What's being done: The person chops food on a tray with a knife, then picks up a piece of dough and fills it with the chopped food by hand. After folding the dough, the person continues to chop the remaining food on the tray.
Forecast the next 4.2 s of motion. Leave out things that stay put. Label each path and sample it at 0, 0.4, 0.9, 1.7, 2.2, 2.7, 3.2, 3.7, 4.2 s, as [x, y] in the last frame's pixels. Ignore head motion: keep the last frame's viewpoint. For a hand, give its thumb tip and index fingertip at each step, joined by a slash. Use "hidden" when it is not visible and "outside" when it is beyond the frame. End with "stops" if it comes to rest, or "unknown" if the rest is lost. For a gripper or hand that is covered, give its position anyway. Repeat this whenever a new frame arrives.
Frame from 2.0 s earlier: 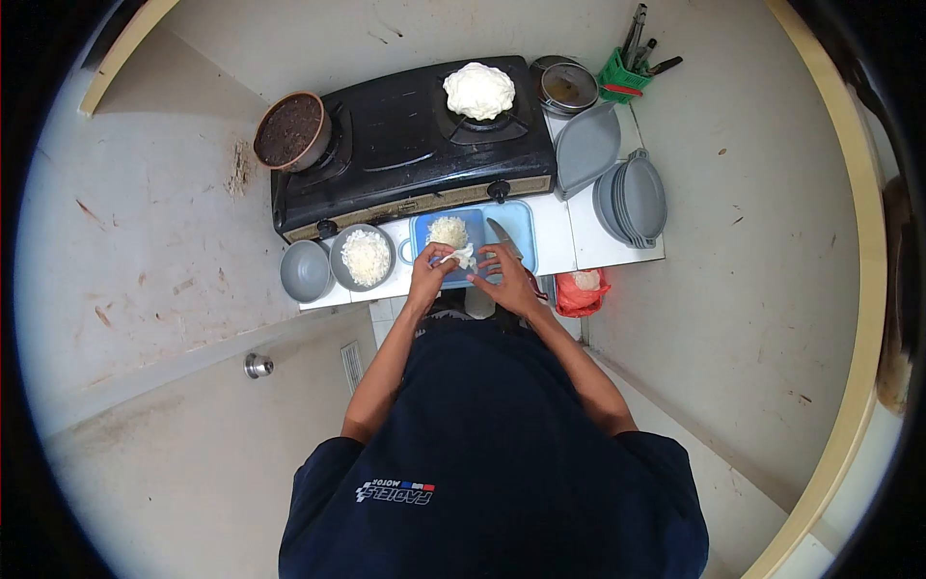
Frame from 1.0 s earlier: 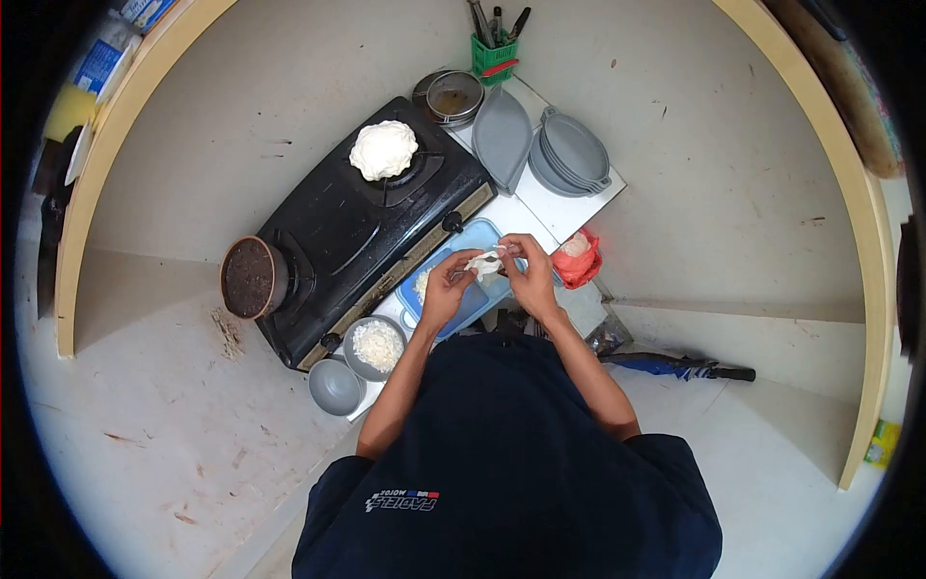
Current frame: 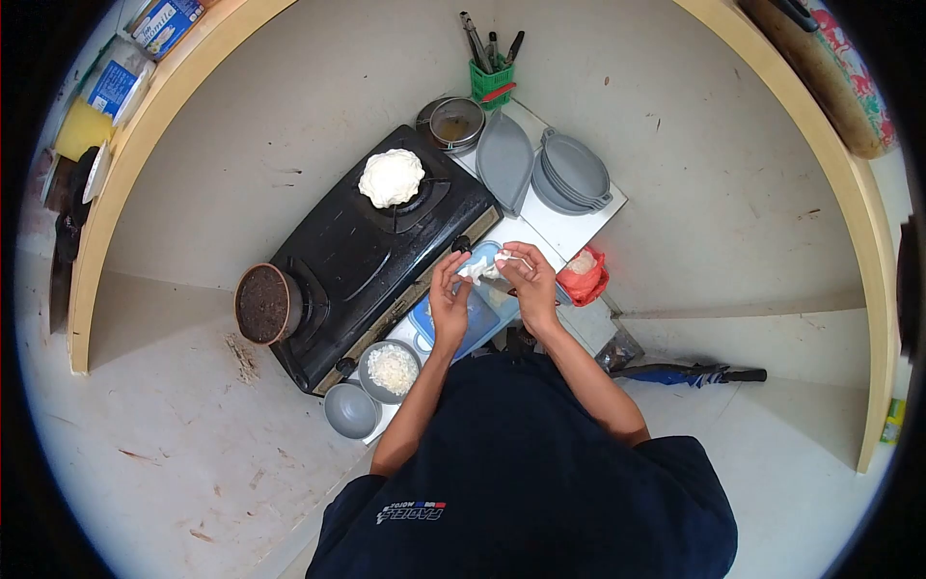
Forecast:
left hand: [471, 279]/[460, 254] [479, 281]/[472, 253] [461, 277]/[455, 258] [483, 286]/[469, 268] [486, 294]/[476, 272] [475, 287]/[466, 274] [476, 286]/[471, 272] [484, 284]/[477, 274] [469, 277]/[473, 275]
right hand: [497, 264]/[504, 248] [495, 264]/[502, 246] [484, 276]/[491, 255] [482, 272]/[490, 257] [485, 273]/[491, 262] [483, 278]/[490, 265] [486, 284]/[491, 273] [489, 281]/[492, 272] [484, 277]/[487, 267]

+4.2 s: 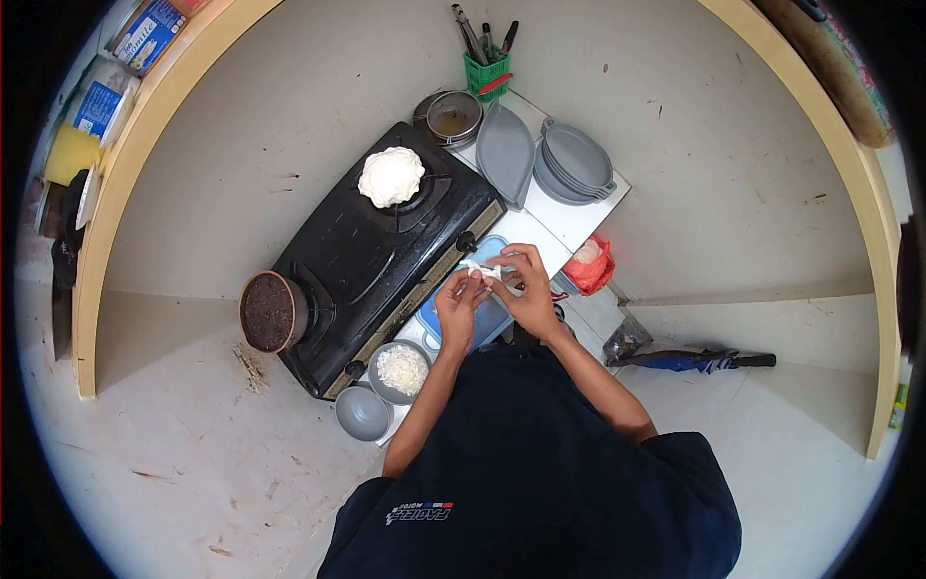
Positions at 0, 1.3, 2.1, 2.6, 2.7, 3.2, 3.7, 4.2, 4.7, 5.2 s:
left hand: [476, 275]/[480, 273] [482, 282]/[479, 279] [488, 286]/[485, 281] [488, 281]/[487, 277] [493, 285]/[491, 281] [481, 279]/[480, 276] [482, 281]/[483, 281] [477, 276]/[479, 276] [482, 282]/[486, 282] [476, 289]/[476, 279]

